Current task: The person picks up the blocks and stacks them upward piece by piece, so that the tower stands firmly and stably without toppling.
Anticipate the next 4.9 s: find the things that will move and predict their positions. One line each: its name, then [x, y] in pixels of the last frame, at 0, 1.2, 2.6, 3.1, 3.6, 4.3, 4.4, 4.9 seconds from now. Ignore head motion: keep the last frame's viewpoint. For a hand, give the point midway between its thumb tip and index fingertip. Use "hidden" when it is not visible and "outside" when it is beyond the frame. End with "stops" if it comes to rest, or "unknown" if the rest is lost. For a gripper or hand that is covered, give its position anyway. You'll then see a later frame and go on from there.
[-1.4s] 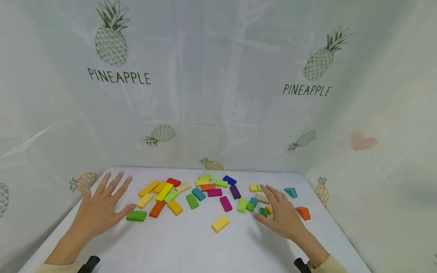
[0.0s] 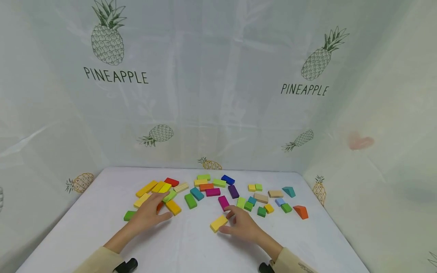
golden yellow block: [173, 207] [175, 208] [191, 224] [196, 229] stops
pale yellow block: [218, 223] [218, 223] [218, 227] [211, 229] [209, 229] stops
left hand: [170, 206] [173, 212] [193, 229] [199, 234] stops
right hand: [222, 223] [218, 227] [216, 231] [209, 234] [207, 234] stops

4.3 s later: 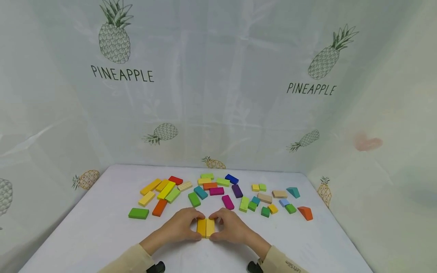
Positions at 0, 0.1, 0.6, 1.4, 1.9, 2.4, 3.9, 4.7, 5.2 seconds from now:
magenta block: [228, 202] [228, 202] [228, 202] [228, 202] [228, 203] [227, 207] [218, 227] stops
right hand: [209, 232] [209, 232] [209, 233] [226, 206] [227, 207] [226, 210] [213, 234] [242, 204] [243, 207]

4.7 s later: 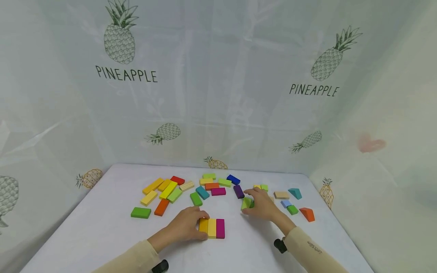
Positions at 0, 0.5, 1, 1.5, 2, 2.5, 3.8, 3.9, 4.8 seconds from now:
lime green block: [246, 203] [245, 204] [239, 213] [232, 227] [229, 227] stops
green block: [197, 199] [197, 199] [197, 199] [197, 199] [197, 199] [197, 199] [196, 201] [196, 201] [203, 205]
left hand: [209, 233] [209, 233] [209, 234] [209, 234] [209, 233] [209, 233] [198, 204] [197, 204] [200, 207]
right hand: [244, 205] [245, 207] [238, 216] [228, 231] [226, 233] stops

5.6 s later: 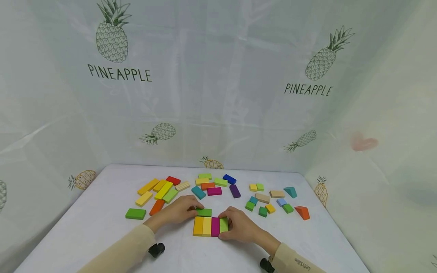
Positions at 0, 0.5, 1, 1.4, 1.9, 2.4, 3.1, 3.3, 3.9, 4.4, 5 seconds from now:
dark purple block: [235, 191] [235, 191] [235, 191] [235, 191] [235, 191] [234, 190] [233, 191] [232, 193] [225, 207] [222, 210] [219, 213]
right hand: [218, 231] [218, 231] [218, 231] [218, 231] [233, 203] [236, 193] [235, 194] [234, 197] [227, 210] [224, 212] [220, 215]

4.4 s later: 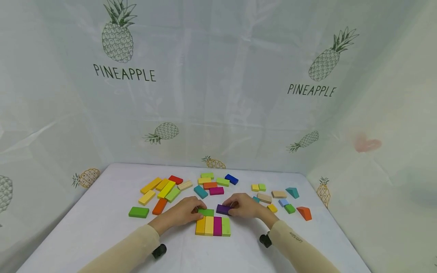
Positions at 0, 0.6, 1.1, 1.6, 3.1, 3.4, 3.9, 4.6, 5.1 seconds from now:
natural wood block: [264, 198] [264, 198] [264, 198] [264, 198] [264, 198] [264, 197] [264, 196] [227, 230] [213, 241]
right hand: [226, 212] [222, 215] [219, 216] [220, 217] [264, 198] [268, 202] [268, 199] [229, 234] [214, 247]

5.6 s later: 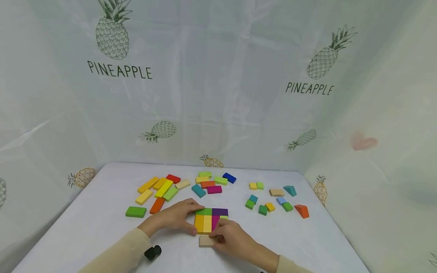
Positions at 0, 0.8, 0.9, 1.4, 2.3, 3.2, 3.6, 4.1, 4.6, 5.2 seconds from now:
natural wood block: [277, 193] [277, 193] [277, 193] [277, 193] [277, 193] [272, 193] [270, 194] [263, 192] [242, 219] [227, 238]
right hand: [210, 247] [204, 245] [204, 245] [204, 245] [269, 194] [275, 196] [273, 197] [266, 197] [243, 224] [226, 244]

